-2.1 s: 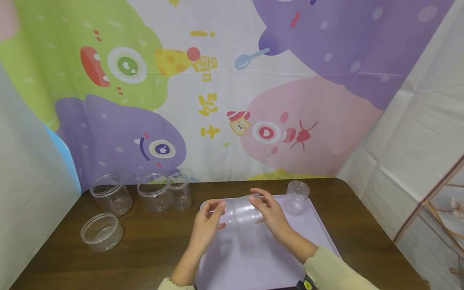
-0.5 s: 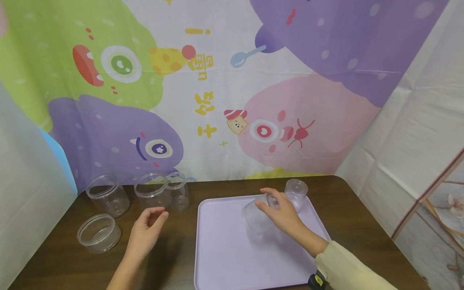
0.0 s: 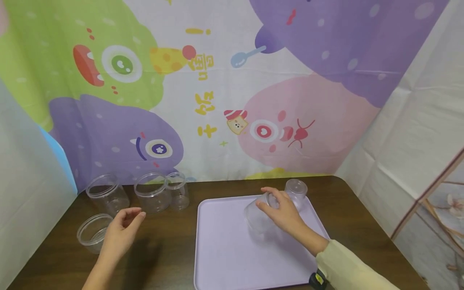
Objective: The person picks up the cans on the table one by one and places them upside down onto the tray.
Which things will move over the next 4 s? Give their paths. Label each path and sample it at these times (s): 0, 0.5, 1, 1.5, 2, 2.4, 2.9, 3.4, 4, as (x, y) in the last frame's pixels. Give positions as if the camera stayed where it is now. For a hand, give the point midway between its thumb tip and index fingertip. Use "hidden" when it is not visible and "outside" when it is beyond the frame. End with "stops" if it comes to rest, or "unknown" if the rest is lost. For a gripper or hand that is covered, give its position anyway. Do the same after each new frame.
left hand: (145, 207) (122, 210) (111, 212) (104, 212) (110, 212) (111, 212) stops

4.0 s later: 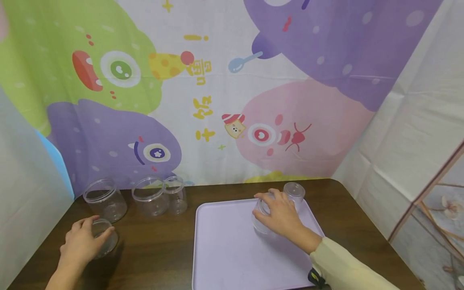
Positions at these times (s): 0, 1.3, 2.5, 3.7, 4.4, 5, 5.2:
clear plastic jar: (265, 216) (263, 213) (261, 209) stops
right hand: (251, 201) (249, 200) (247, 196) (246, 194) stops

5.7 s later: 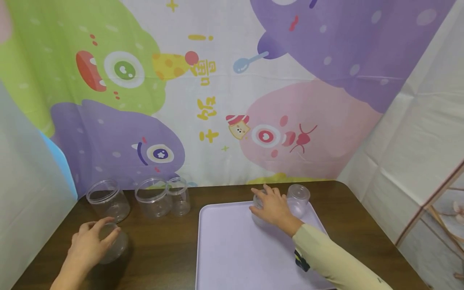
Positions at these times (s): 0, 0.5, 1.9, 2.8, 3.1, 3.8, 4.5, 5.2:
short clear plastic jar: (110, 243) (113, 242) (127, 238) (139, 235) (146, 233) (163, 231) (180, 226) (190, 223)
left hand: (121, 216) (122, 217) (131, 214) (140, 212) (145, 210) (162, 207) (177, 204) (187, 202)
right hand: (248, 195) (248, 195) (265, 190) (269, 189) (269, 190) (267, 191) (263, 193) (259, 195)

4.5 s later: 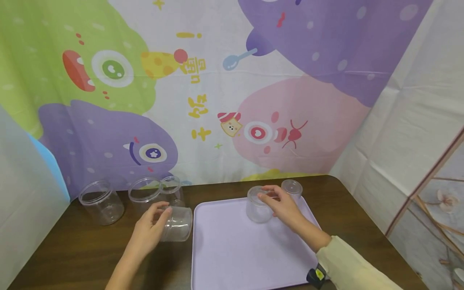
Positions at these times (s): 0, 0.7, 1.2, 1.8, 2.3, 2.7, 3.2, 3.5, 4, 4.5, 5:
short clear plastic jar: (174, 224) (184, 221) (194, 220) (201, 220) (206, 219) (212, 218) (215, 217) (217, 217) (219, 217) stops
left hand: (171, 202) (181, 200) (189, 199) (193, 200) (199, 199) (203, 198) (206, 198) (207, 198) (209, 198) stops
right hand: (256, 189) (252, 191) (249, 192) (242, 195) (237, 195) (232, 197) (231, 196) (229, 196) stops

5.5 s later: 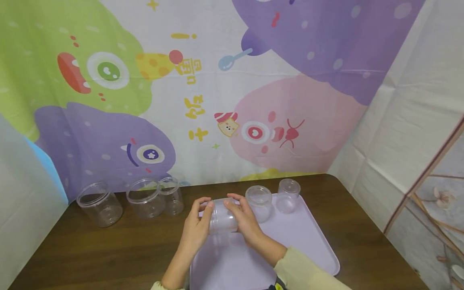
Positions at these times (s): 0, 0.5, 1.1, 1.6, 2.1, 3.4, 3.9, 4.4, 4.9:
left hand: (211, 198) (211, 199) (202, 202) (181, 204) (138, 199) (99, 188) (97, 189) (103, 184) (107, 182)
right hand: (225, 195) (224, 195) (224, 197) (225, 199) (223, 201) (217, 206) stops

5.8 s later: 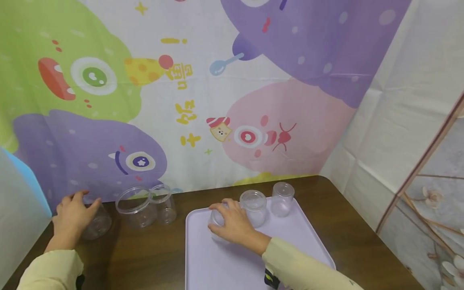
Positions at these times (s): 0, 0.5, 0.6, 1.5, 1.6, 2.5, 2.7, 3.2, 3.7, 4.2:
left hand: (99, 192) (99, 191) (99, 191) (99, 189) (99, 189) (98, 189) (97, 189) (94, 188) (91, 189) (84, 191)

